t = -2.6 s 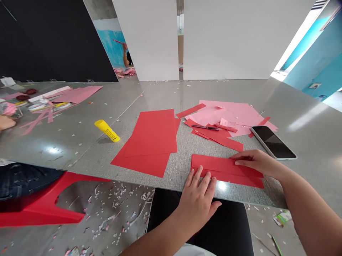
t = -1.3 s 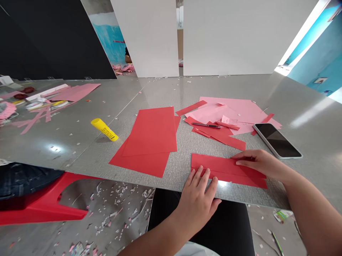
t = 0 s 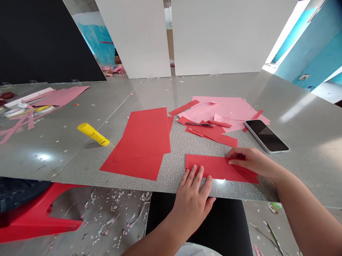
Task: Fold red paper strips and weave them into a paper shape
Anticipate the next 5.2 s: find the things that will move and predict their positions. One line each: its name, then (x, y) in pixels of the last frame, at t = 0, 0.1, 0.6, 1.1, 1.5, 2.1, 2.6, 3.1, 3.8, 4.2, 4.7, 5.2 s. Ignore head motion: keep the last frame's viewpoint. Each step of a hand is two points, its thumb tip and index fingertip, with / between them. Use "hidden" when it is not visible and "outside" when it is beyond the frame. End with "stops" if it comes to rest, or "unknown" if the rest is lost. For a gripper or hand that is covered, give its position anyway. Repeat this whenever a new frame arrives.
wide red paper strip: (222, 173) (222, 173) (221, 172) (220, 171) (221, 171) (221, 169) (222, 185) (213, 161) (202, 133) (203, 138) (204, 172) (211, 149)
long red paper strip: (219, 163) (219, 163) (219, 162) (218, 162) (218, 162) (223, 148) (211, 135) (190, 130) (197, 126) stops
right hand: (230, 161)/(228, 161) (230, 161)/(228, 161) (234, 160)/(232, 160) (246, 160)/(241, 161) (246, 161)/(241, 161) (247, 148)/(247, 150) (220, 135)/(218, 135) (207, 128)/(203, 131) (214, 139)/(205, 134) (214, 135)/(206, 132) (199, 135)/(198, 140) (204, 140)/(206, 145)

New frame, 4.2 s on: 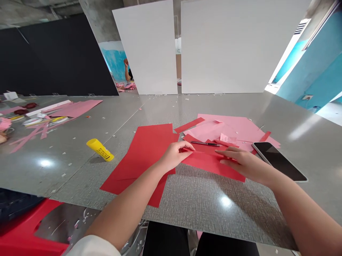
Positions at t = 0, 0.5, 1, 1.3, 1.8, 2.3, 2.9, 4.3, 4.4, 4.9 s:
wide red paper strip: (211, 161) (212, 203) (220, 175) (218, 174) (213, 173) (210, 169) (206, 162) (197, 159) (199, 159) (203, 159)
left hand: (193, 152)/(195, 151) (204, 161)/(203, 147) (189, 147)/(192, 151) (198, 161)/(198, 155) (202, 166)/(201, 166) (201, 162)/(202, 165) (203, 159)/(203, 161) (198, 155)/(196, 160) stops
right hand: (222, 159)/(214, 154) (207, 158)/(205, 163) (212, 164)/(214, 169) (214, 167)/(215, 170) (214, 168)/(215, 171) (215, 163)/(214, 165) (217, 159)/(215, 160) (220, 155)/(218, 156) (218, 153)/(215, 152) (215, 156)/(210, 158)

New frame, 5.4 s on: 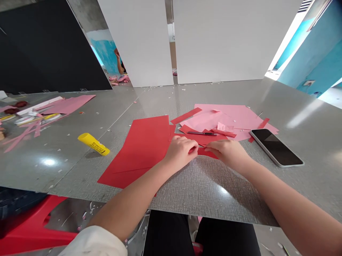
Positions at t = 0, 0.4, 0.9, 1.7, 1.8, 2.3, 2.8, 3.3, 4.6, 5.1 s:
wide red paper strip: (202, 151) (205, 153) (212, 154) (218, 150) (219, 149) (209, 145) (204, 146) (201, 147) (200, 145) (198, 149)
left hand: (196, 148)/(196, 150) (196, 149)/(197, 152) (194, 147)/(195, 150) (190, 143)/(191, 144) (190, 141)/(191, 141) (198, 138)/(200, 140) (197, 142)/(197, 141) (201, 143)/(201, 143) (196, 141)/(197, 142) (192, 141)/(193, 138)
right hand: (208, 148)/(207, 152) (205, 149)/(205, 152) (204, 149)/(207, 153) (211, 144)/(210, 148) (211, 143)/(210, 147) (207, 138)/(204, 137) (205, 141)/(206, 140) (204, 141)/(206, 140) (207, 140)/(204, 137) (202, 149)/(197, 135)

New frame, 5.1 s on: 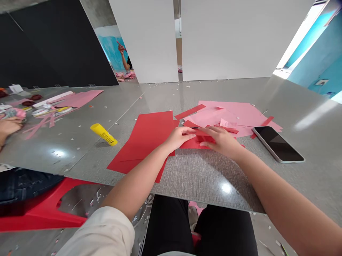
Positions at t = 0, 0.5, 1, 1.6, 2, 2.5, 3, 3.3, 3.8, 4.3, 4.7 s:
wide red paper strip: (200, 142) (203, 141) (211, 150) (205, 178) (201, 175) (204, 172) (208, 173) (210, 169) (209, 171) (211, 167) (208, 167)
left hand: (194, 134)/(195, 132) (196, 141)/(195, 119) (193, 131)/(193, 123) (202, 139)/(201, 141) (200, 135)/(201, 138) (200, 133)/(201, 137) (202, 135)/(201, 135) (202, 136)/(201, 131) (202, 136)/(200, 130) (201, 134)/(196, 124) (201, 135)/(197, 124)
right hand: (204, 141)/(199, 129) (203, 142)/(201, 127) (205, 137)/(203, 141) (201, 136)/(202, 140) (203, 133)/(202, 138) stops

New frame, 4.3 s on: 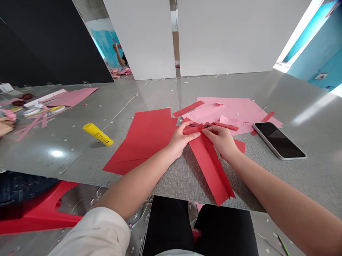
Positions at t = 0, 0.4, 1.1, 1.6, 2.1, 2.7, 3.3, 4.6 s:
wide red paper strip: (211, 166) (208, 166) (220, 166) (221, 167) (221, 166) (221, 167) (221, 165) (215, 161)
left hand: (200, 132)/(195, 122) (201, 134)/(196, 121) (203, 147)/(204, 144) (207, 154)/(202, 146) (212, 161)/(204, 145) (213, 162)/(202, 145) (212, 160)/(202, 142) (231, 202)/(225, 161)
right hand: (203, 130)/(202, 134) (203, 131)/(203, 136) (204, 135)/(208, 142) (208, 136)/(208, 141) (206, 137)/(212, 143) (209, 139)/(214, 146) (213, 143)/(218, 149) (216, 146)/(220, 149)

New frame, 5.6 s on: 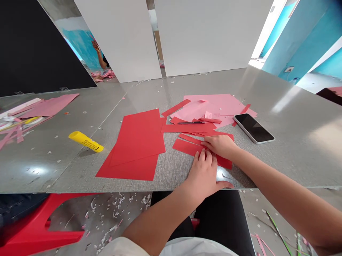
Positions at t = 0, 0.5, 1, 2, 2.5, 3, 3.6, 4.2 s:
narrow red paper strip: (203, 144) (203, 143) (204, 143) (205, 143) (205, 142) (206, 143) (209, 142) (216, 138)
left hand: (236, 188)/(214, 153) (237, 187)/(214, 153) (237, 188)/(215, 153) (239, 192)/(219, 155) (242, 192)/(221, 155) (244, 193)/(223, 155) (243, 188)/(226, 155) (243, 189)/(228, 155)
right hand: (203, 142)/(210, 145) (204, 142)/(211, 145) (207, 142)/(213, 147) (214, 145)/(220, 149) (217, 146)/(223, 150) (220, 146)/(226, 151) (225, 148)/(231, 153) (231, 145)/(235, 150)

